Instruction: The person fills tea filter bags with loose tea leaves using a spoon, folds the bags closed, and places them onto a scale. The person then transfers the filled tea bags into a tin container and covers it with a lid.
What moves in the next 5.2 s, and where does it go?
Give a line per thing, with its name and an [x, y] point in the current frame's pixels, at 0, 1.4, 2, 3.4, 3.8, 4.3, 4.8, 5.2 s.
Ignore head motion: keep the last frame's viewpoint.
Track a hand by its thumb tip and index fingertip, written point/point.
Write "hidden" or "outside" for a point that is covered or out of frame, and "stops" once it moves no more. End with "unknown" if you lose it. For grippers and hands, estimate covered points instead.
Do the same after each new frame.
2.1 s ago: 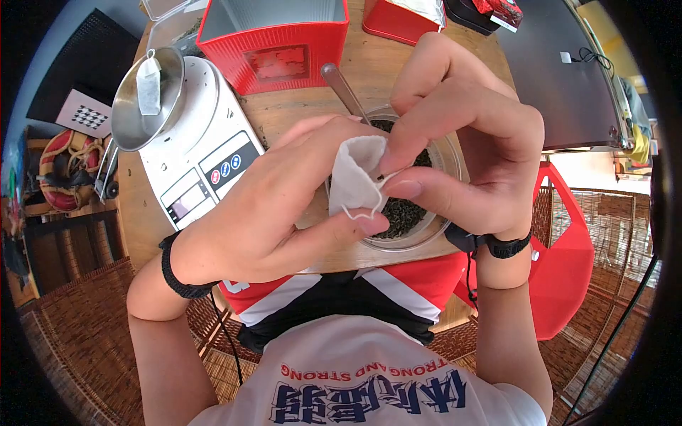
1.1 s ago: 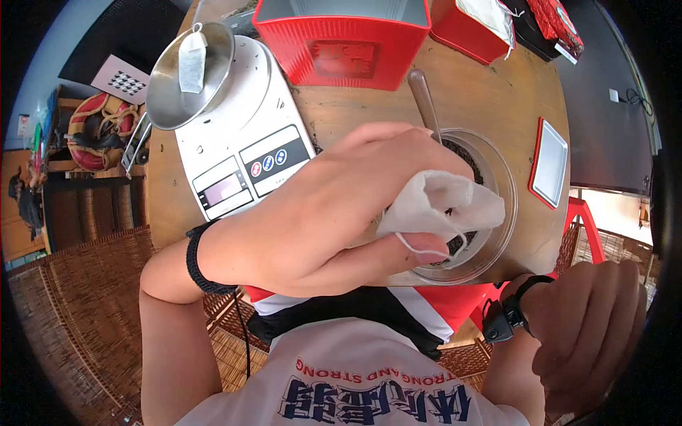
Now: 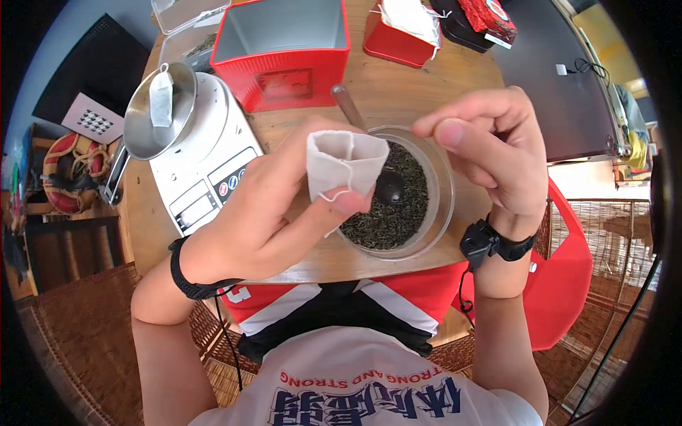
white drawstring tea filter bag: [343, 167] [338, 184] [363, 196] [358, 176] [358, 177] [364, 184] [360, 186] [358, 180]
translucent brown plastic spoon: [359, 124] [412, 122] [438, 139] [409, 169] [411, 179] [429, 176] [428, 174] [414, 154]
left hand: [365, 202]/[361, 156] [370, 208]/[357, 156] [361, 211]/[375, 194] [363, 206]/[370, 154] [361, 211]/[369, 155] [370, 213]/[383, 142] [371, 214]/[386, 156] [365, 209]/[375, 144]
right hand: [436, 125]/[413, 132] [411, 115]/[418, 73] [416, 86]/[407, 114] [421, 90]/[425, 117] [430, 86]/[423, 111] [425, 96]/[430, 122] [457, 80]/[434, 105] [446, 60]/[438, 103]

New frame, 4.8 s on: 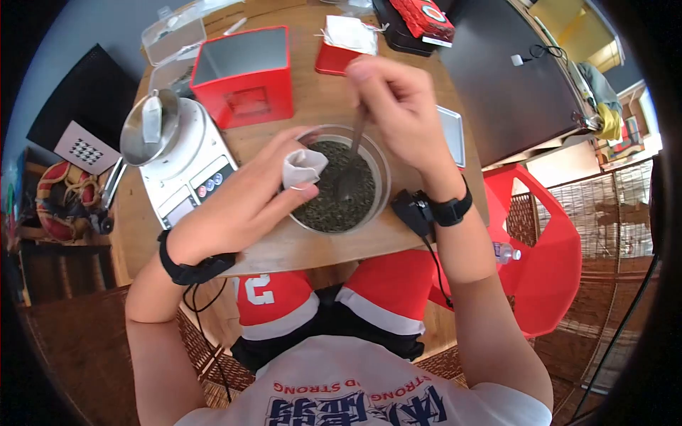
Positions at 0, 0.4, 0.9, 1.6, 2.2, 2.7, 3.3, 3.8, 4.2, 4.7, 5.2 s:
white drawstring tea filter bag: [303, 168] [302, 165] [299, 165] [302, 165] [305, 165] [302, 165] [304, 164] [300, 163] [286, 167] [269, 167] [285, 191]
translucent brown plastic spoon: [354, 149] [346, 140] [336, 156] [341, 149] [345, 143] [341, 138] [344, 135] [343, 136] [358, 130] [384, 156] [349, 175]
clear round bowl of loose tea leaves: [336, 181] [332, 182] [331, 183] [333, 182] [334, 181] [333, 183] [332, 183] [337, 183] [337, 182] [328, 186] [330, 207]
left hand: [312, 190]/[323, 144] [308, 187]/[314, 136] [304, 187]/[305, 151] unknown
right hand: [353, 69]/[345, 93] [353, 59]/[356, 94] [327, 79]/[339, 108] unknown

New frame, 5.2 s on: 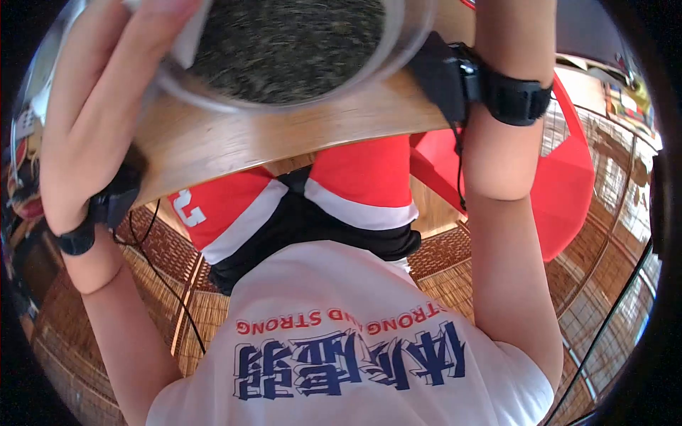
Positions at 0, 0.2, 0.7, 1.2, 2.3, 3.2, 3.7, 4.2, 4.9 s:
white drawstring tea filter bag: [190, 30] outside outside outside outside outside outside outside outside
clear round bowl of loose tea leaves: [290, 40] [293, 23] outside outside outside outside stops
left hand: [154, 30]/outside [170, 15]/outside outside [225, 5]/outside outside [238, 14]/outside [234, 25]/outside [231, 41]/outside [229, 51]/outside

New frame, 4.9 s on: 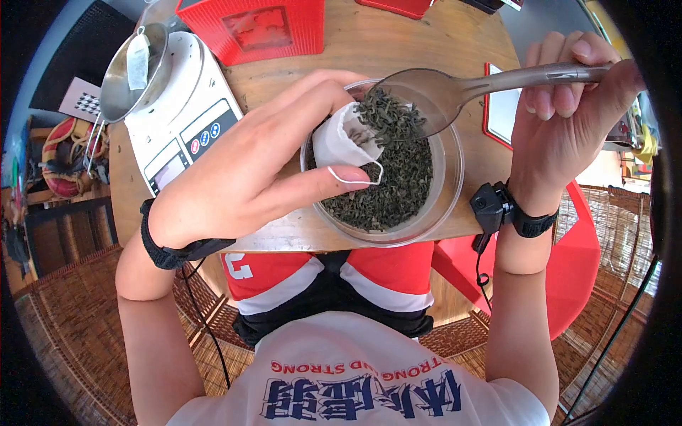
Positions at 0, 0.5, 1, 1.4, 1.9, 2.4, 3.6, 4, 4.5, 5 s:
white drawstring tea filter bag: [344, 140] [345, 140] [352, 139] [354, 136] [353, 136] [354, 134] [356, 141] [353, 138] [360, 142] [367, 150]
translucent brown plastic spoon: [474, 87] [475, 96] [468, 69] [469, 66] [418, 102] [435, 114] [461, 81] [471, 83] [465, 77] [447, 95]
left hand: [342, 190]/[360, 86] [347, 188]/[361, 86] [350, 194]/[341, 126] [353, 189]/[351, 128] [345, 175]/[370, 92] [348, 176]/[349, 124] [354, 190]/[353, 127] [352, 190]/[358, 111] [352, 150]/[363, 112] [357, 126]/[362, 139]

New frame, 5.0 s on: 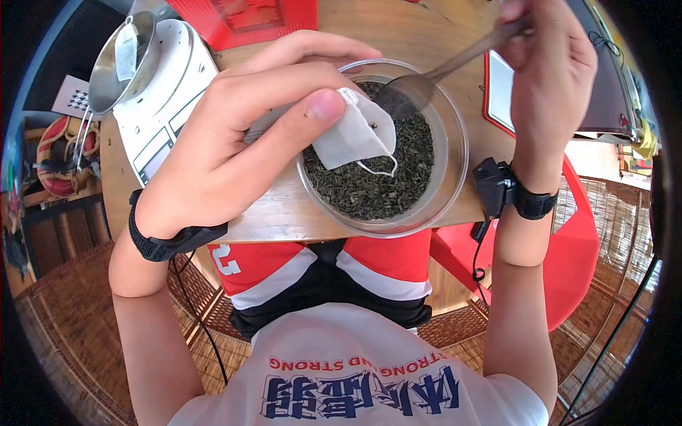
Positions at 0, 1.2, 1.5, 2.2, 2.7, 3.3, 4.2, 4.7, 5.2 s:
white drawstring tea filter bag: [353, 130] [357, 151] [359, 158] [362, 157] [349, 151] [349, 148] stops
translucent brown plastic spoon: [442, 71] [428, 122] [472, 75] [475, 94] [484, 79] [421, 108] [456, 130] [487, 52] [483, 87]
clear round bowl of loose tea leaves: [383, 149] [379, 173] [379, 172] [381, 173] [369, 171] stops
left hand: [338, 102]/[348, 119] [336, 133]/[340, 129] [345, 150]/[336, 140] [343, 157]/[332, 132] [317, 136]/[325, 127] [324, 130]/[333, 122] [321, 121]/[330, 122] [315, 124]/[319, 120] [322, 123]/[318, 123]
right hand: outside/[507, 16] outside/[440, 31] outside/[496, 7] unknown

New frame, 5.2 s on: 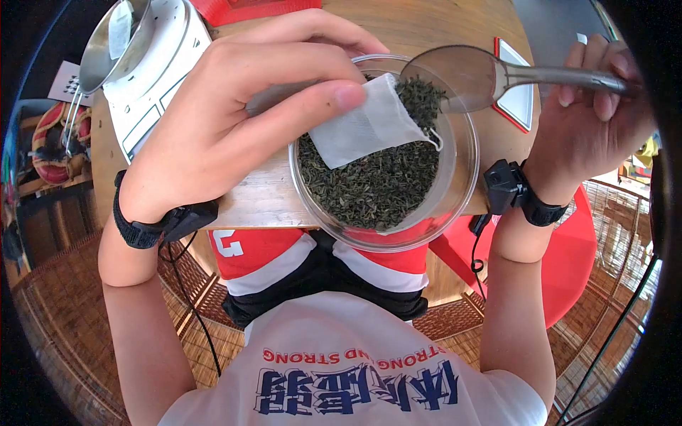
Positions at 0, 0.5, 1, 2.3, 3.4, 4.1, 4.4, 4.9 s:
white drawstring tea filter bag: [364, 122] [368, 132] [365, 135] [360, 93] [353, 86] [373, 135] [304, 102] [269, 140]
translucent brown plastic spoon: [506, 76] [489, 87] [492, 81] outside hidden hidden hidden hidden
left hand: [339, 98]/[333, 99] [350, 105]/[345, 102] [348, 105]/[344, 102] [312, 73]/[328, 75] [312, 68]/[338, 69] [329, 89]/[348, 72] [337, 88]/[348, 25] [298, 51]/[309, 34]

